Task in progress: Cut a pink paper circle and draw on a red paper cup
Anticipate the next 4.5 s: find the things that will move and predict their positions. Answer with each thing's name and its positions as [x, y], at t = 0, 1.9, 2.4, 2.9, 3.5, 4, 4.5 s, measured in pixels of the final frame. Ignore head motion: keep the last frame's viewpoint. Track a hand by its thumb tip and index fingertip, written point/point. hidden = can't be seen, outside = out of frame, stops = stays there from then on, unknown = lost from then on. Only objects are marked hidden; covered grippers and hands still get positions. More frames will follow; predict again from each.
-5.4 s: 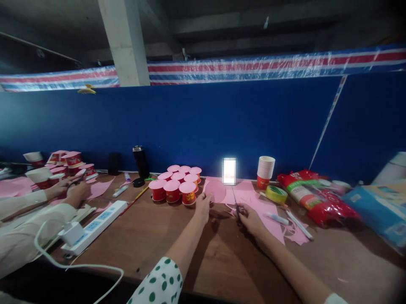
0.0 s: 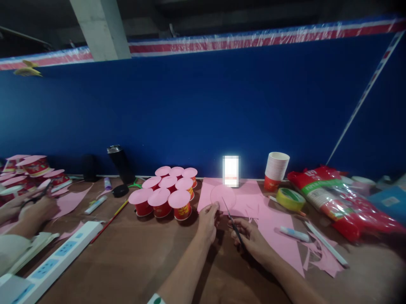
pink paper circle: [223, 198] [223, 198] [223, 198] [223, 198] [223, 198] [219, 197] [215, 196]
black scissors: [234, 225] [235, 225] [235, 225] [235, 225] [235, 225] [235, 230] [247, 224]
left hand: [221, 201]/[218, 209] [221, 201]/[219, 209] [221, 201]/[219, 209] [221, 201]/[218, 209] [221, 201]/[219, 208] [217, 199]/[215, 207] [213, 198]/[210, 204]
right hand: [230, 233]/[229, 224] [231, 232]/[230, 224] [231, 230]/[229, 224] [231, 230]/[230, 224] [230, 229]/[230, 224] [232, 236]/[233, 229] [256, 232]/[247, 222]

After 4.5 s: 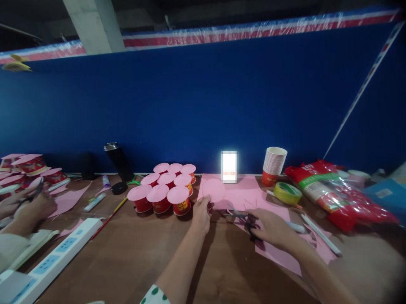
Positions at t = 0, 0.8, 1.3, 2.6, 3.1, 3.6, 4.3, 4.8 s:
pink paper circle: [213, 191] [227, 201] [233, 203] [239, 209] [242, 212] [242, 213] stops
left hand: [212, 194]/[208, 199] [222, 199]/[219, 203] [231, 204]/[228, 207] [239, 212]/[234, 212] [241, 214]/[237, 213] [237, 209]/[237, 209] [234, 206]/[232, 216] [240, 213]/[239, 217]
right hand: [253, 226]/[245, 216] [255, 211]/[251, 207] [248, 204]/[243, 203] [244, 207]/[244, 209] stops

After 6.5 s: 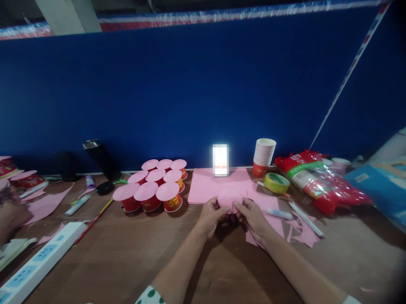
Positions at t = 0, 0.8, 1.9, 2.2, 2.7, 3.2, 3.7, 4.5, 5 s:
left hand: [233, 208]/[228, 199] [227, 201]/[223, 202] [228, 203]/[227, 205] stops

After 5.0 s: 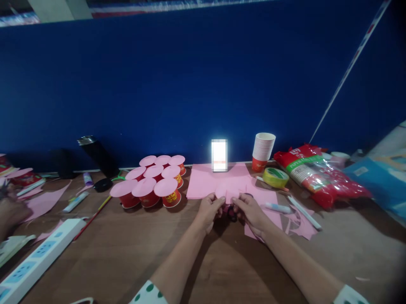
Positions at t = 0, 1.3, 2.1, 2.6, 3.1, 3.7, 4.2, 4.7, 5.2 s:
pink paper circle: [228, 193] [213, 222] [217, 219] [214, 219] [213, 218] [214, 217] [214, 218] [214, 216] [217, 220]
white glue stick: [277, 208] [277, 208] [239, 212] [220, 221] [216, 221] [217, 222] [217, 219] [215, 221] [224, 214]
left hand: [228, 197]/[224, 199] [202, 220]/[202, 217] [208, 222]/[214, 217] stops
right hand: [230, 198]/[233, 202] [276, 205]/[274, 198] [243, 210]/[239, 207] [220, 218]/[219, 223] [213, 223]/[216, 226] [213, 226]/[216, 228] [215, 219]/[216, 223] [210, 226]/[213, 227] [228, 205]/[224, 210]

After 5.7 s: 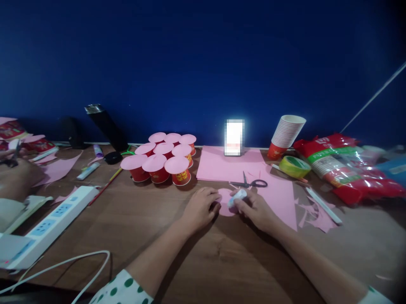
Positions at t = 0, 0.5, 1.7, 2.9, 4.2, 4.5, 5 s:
white glue stick: [237, 198] [233, 202] [231, 205] [227, 205] [239, 205] [258, 184] [280, 182]
left hand: [219, 205]/[224, 199] [220, 205]/[224, 199] [220, 206]/[223, 199] [219, 206]/[224, 198] [219, 205]/[223, 199] [216, 205]/[222, 193] [212, 197]/[209, 190]
right hand: [234, 199]/[231, 197] [230, 206]/[227, 202] [227, 210]/[231, 212] [223, 211]/[222, 209] [234, 199]/[234, 205] [255, 187]/[255, 182] [284, 185]/[280, 178]

